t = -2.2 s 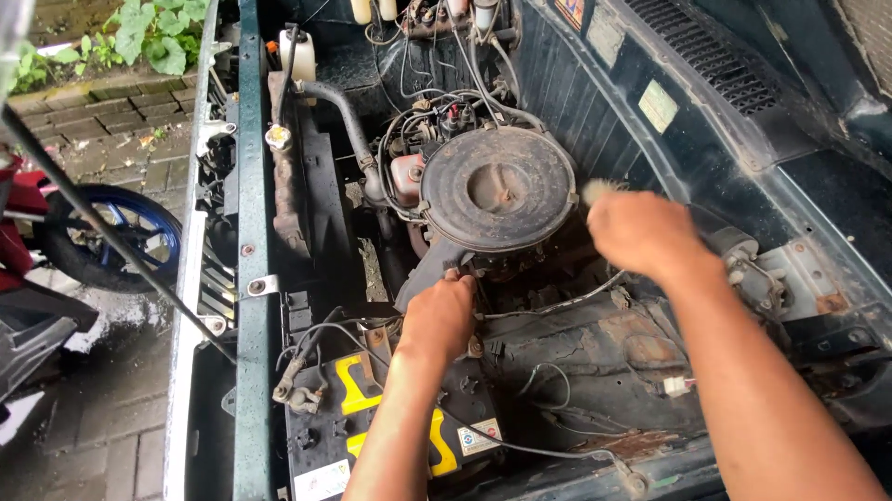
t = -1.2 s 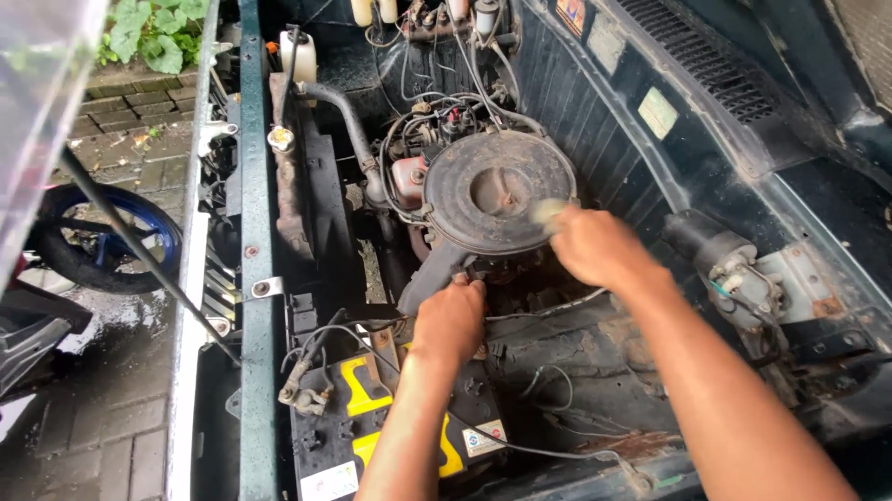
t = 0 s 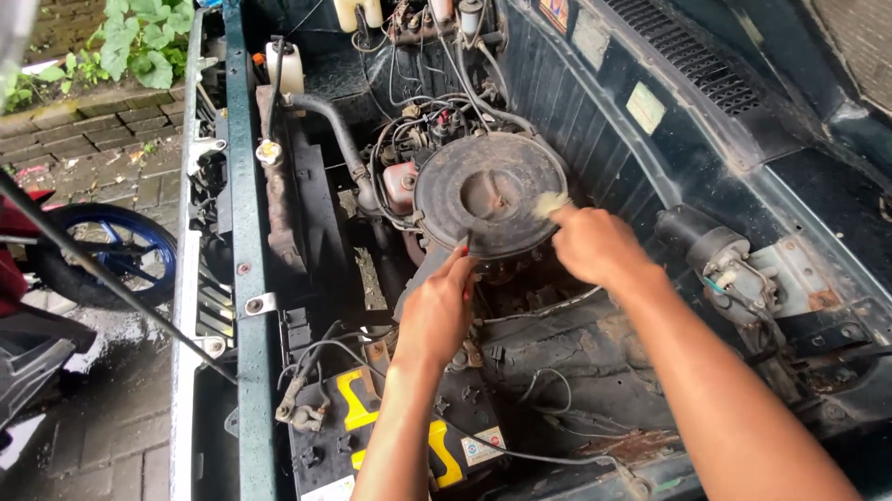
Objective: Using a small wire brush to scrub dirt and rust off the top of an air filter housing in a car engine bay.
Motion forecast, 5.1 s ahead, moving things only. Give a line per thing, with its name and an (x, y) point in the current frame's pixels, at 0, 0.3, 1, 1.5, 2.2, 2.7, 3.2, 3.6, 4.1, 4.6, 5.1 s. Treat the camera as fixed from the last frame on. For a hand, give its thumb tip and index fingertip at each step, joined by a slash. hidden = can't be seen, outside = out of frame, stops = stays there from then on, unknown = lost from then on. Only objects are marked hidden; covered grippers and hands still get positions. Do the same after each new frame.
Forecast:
pale-bristled brush with red-tipped wooden handle: (557, 209) (499, 235) (543, 220) (541, 224) (572, 208) (553, 236) (501, 268) (510, 268) (521, 277) (562, 261) (543, 271)
small red-handled wire brush: (466, 246) (456, 253) (460, 256) (468, 255) (459, 259) (464, 267) (449, 279) (436, 271) (410, 264) (459, 220) (412, 216)
left hand: (464, 285)/(472, 263) (454, 294)/(459, 266) (474, 289)/(472, 267) (478, 288)/(478, 268) (468, 262)/(473, 244) (470, 261)/(478, 254) (465, 273)/(470, 264) (449, 265)/(455, 257) (420, 258)/(425, 248) (468, 220)/(464, 217) (421, 217)/(420, 214)
right hand: (558, 241)/(544, 232) (513, 256)/(496, 248) (553, 239)/(544, 233) (551, 239)/(541, 240) (584, 222)/(579, 210) (574, 241)/(570, 232) (532, 270)/(511, 271) (531, 268)/(519, 273) (539, 276)/(528, 279) (586, 262)/(572, 261) (565, 268)/(553, 265)

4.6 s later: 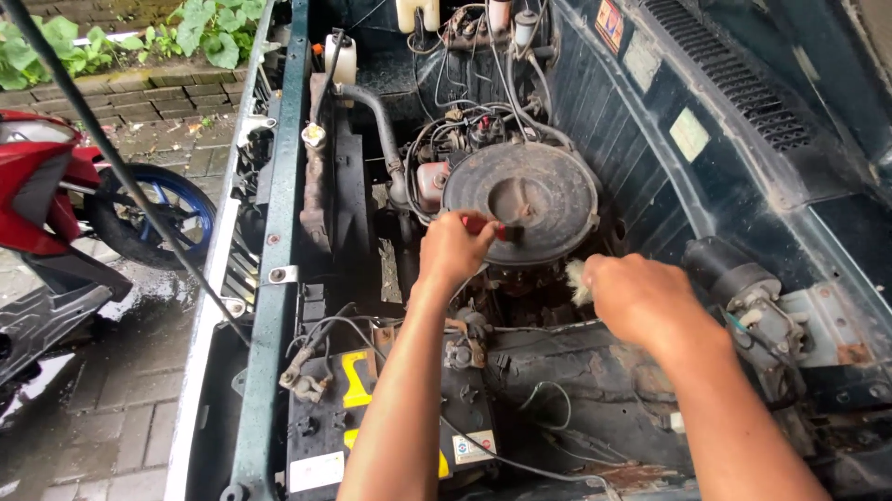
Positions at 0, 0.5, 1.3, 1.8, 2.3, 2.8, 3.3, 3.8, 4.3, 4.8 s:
pale-bristled brush with red-tipped wooden handle: (583, 280) (562, 288) (546, 291) (538, 298) (546, 265) (562, 191) (586, 208) (589, 224) (614, 185) (601, 200)
small red-handled wire brush: (485, 227) (440, 217) (477, 232) (434, 225) (442, 227) (443, 223) (450, 229) (466, 234) (502, 248) (535, 250)
left hand: (494, 228)/(490, 224) (448, 220)/(448, 216) (498, 232)/(496, 227) (451, 225)/(450, 220) (451, 227)/(454, 224) (455, 221)/(456, 218) (461, 227)/(463, 222) (479, 232)/(481, 228) (519, 248)/(524, 240) (557, 255)/(560, 245)
right hand: (607, 284)/(593, 282) (585, 287)/(573, 283) (570, 294)/(559, 288) (558, 299)/(548, 297) (570, 282)/(559, 278) (594, 234)/(568, 219) (584, 215)/(581, 208) (594, 234)/(580, 228) (617, 196)/(605, 184) (605, 210)/(593, 201)

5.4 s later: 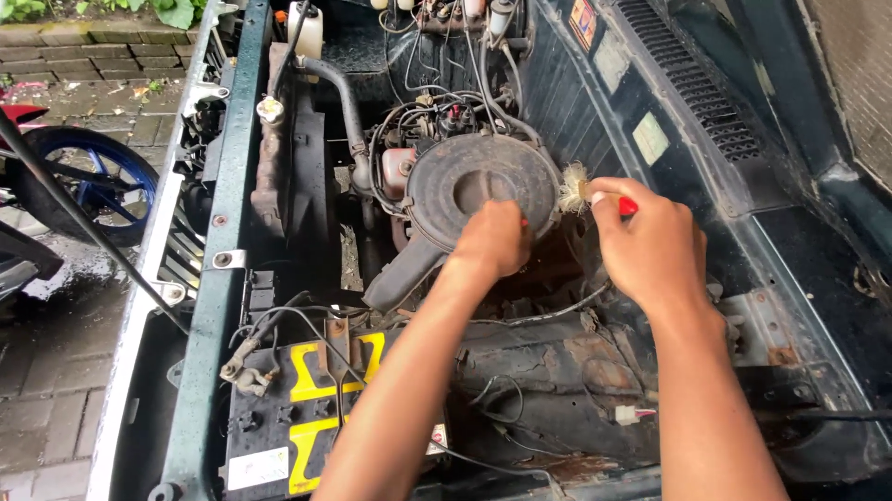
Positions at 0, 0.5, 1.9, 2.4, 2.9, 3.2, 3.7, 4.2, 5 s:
pale-bristled brush with red-tipped wooden handle: (591, 195) (589, 195) (590, 206) (580, 210) (549, 217) (524, 228) (535, 227) (524, 236) (421, 195)
small red-handled wire brush: (524, 223) (546, 215) (462, 246) (410, 215) (397, 195) (428, 233) (433, 243) (406, 252) (399, 246)
left hand: (519, 238)/(512, 240) (549, 222)/(539, 230) (461, 256)/(465, 265) (414, 217)/(419, 213) (408, 204)/(411, 201) (436, 245)/(442, 235) (448, 230)/(448, 233) (414, 233)/(411, 237) (399, 228)/(400, 231)
right hand: (604, 205)/(590, 192) (599, 201)/(586, 194) (605, 210)/(587, 210) (591, 211)/(577, 213) (557, 224)/(546, 211) (530, 236)/(517, 228) (539, 238)/(524, 228) (523, 247)/(519, 238) (425, 194)/(414, 186)

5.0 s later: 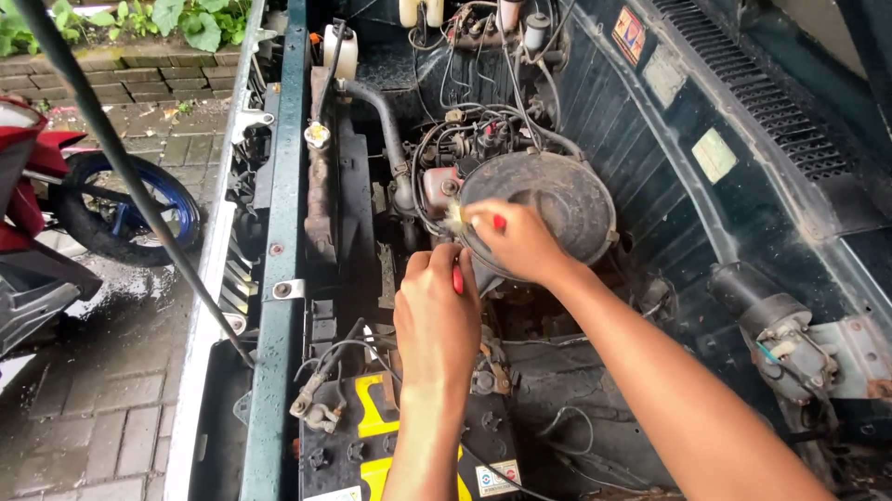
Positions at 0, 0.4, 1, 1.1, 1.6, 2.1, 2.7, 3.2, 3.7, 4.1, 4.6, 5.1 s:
pale-bristled brush with red-tipped wooden handle: (471, 218) (488, 239) (553, 223) (547, 210) (590, 223) (578, 271) (567, 248) (477, 211) (468, 244) (487, 241) (482, 247) (487, 253)
small red-handled wire brush: (459, 277) (447, 276) (445, 275) (447, 276) (462, 278) (491, 277) (537, 294) (531, 255) (607, 250) (594, 261) (618, 247) (580, 264)
left hand: (460, 259)/(459, 260) (450, 255)/(452, 259) (451, 256)/(451, 260) (453, 257)/(455, 261) (482, 268)/(471, 262) (521, 283)/(510, 272) (576, 306)/(568, 302) (521, 251)/(502, 238) (485, 250)/(480, 246) (490, 247)/(489, 234) (480, 253)/(481, 236) (489, 266)/(492, 248)
right hand: (475, 218)/(463, 209) (482, 234)/(489, 248) (557, 208)/(551, 219) (547, 196)/(541, 202) (587, 225)/(597, 231) (589, 276)/(573, 268) (561, 267)/(534, 245) (552, 289)/(539, 275) (581, 253)/(583, 256) (586, 260)/(567, 260) (616, 246)/(603, 239) (572, 272)/(568, 261)

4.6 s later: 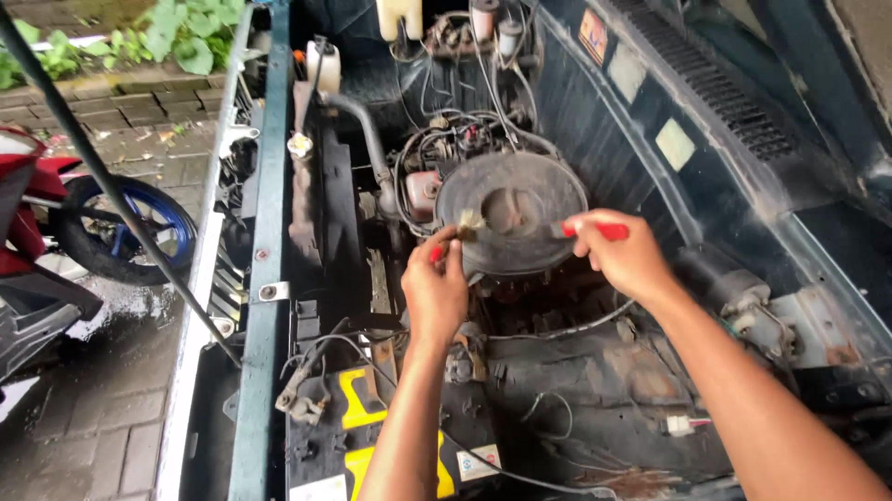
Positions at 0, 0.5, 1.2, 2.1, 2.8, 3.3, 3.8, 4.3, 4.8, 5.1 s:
pale-bristled brush with red-tipped wooden handle: (454, 238) (461, 245) (469, 234) (472, 251) (473, 252) (473, 253) (469, 244) (475, 255) (467, 257) (466, 251)
small red-handled wire brush: (585, 230) (552, 249) (552, 255) (548, 248) (535, 263) (549, 238) (568, 246) (583, 228) (569, 219) (532, 185)
left hand: (453, 244)/(453, 229) (463, 256)/(466, 240) (469, 245)/(474, 233) (475, 268)/(485, 255) (480, 272)/(481, 258) (477, 271)/(481, 255) (475, 262)/(476, 246) (478, 277)/(480, 260) (477, 282)/(481, 266) (474, 282)/(481, 274)
right hand: (583, 229)/(571, 223) (545, 258)/(540, 247) (545, 260)/(538, 254) (536, 258)/(529, 253) (524, 269)/(520, 270) (535, 243)/(525, 235) (554, 251)/(546, 237) (566, 230)/(557, 226) (565, 223)/(551, 212) (530, 193)/(516, 186)

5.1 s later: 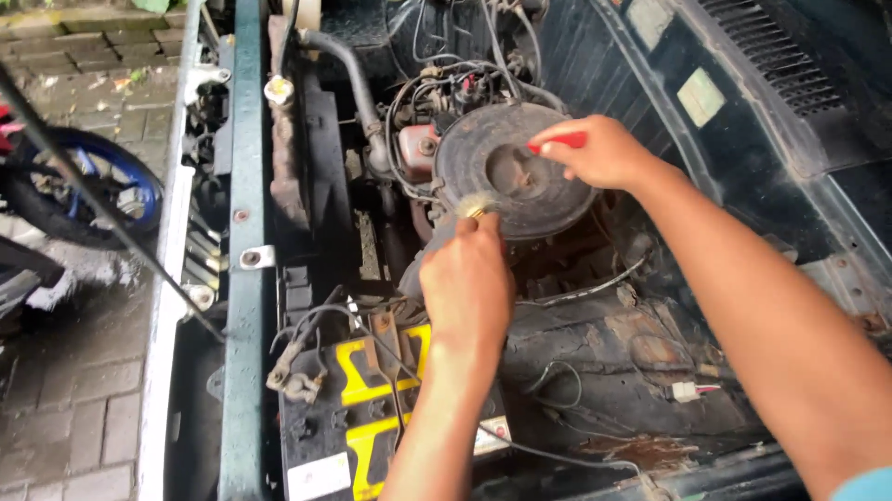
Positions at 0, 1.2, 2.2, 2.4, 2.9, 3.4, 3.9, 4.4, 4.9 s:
small red-handled wire brush: (552, 143) (529, 133) (516, 150) (508, 124) (503, 152) (509, 149) (508, 137) (518, 129) (516, 135)
right hand: (549, 152)/(533, 144) (527, 131)/(513, 137) (502, 158)/(503, 179) (503, 135)/(527, 143) (491, 158)/(499, 179) (495, 153)/(504, 174) (504, 151)/(523, 167) (514, 137)/(534, 152) (503, 130)/(520, 148)

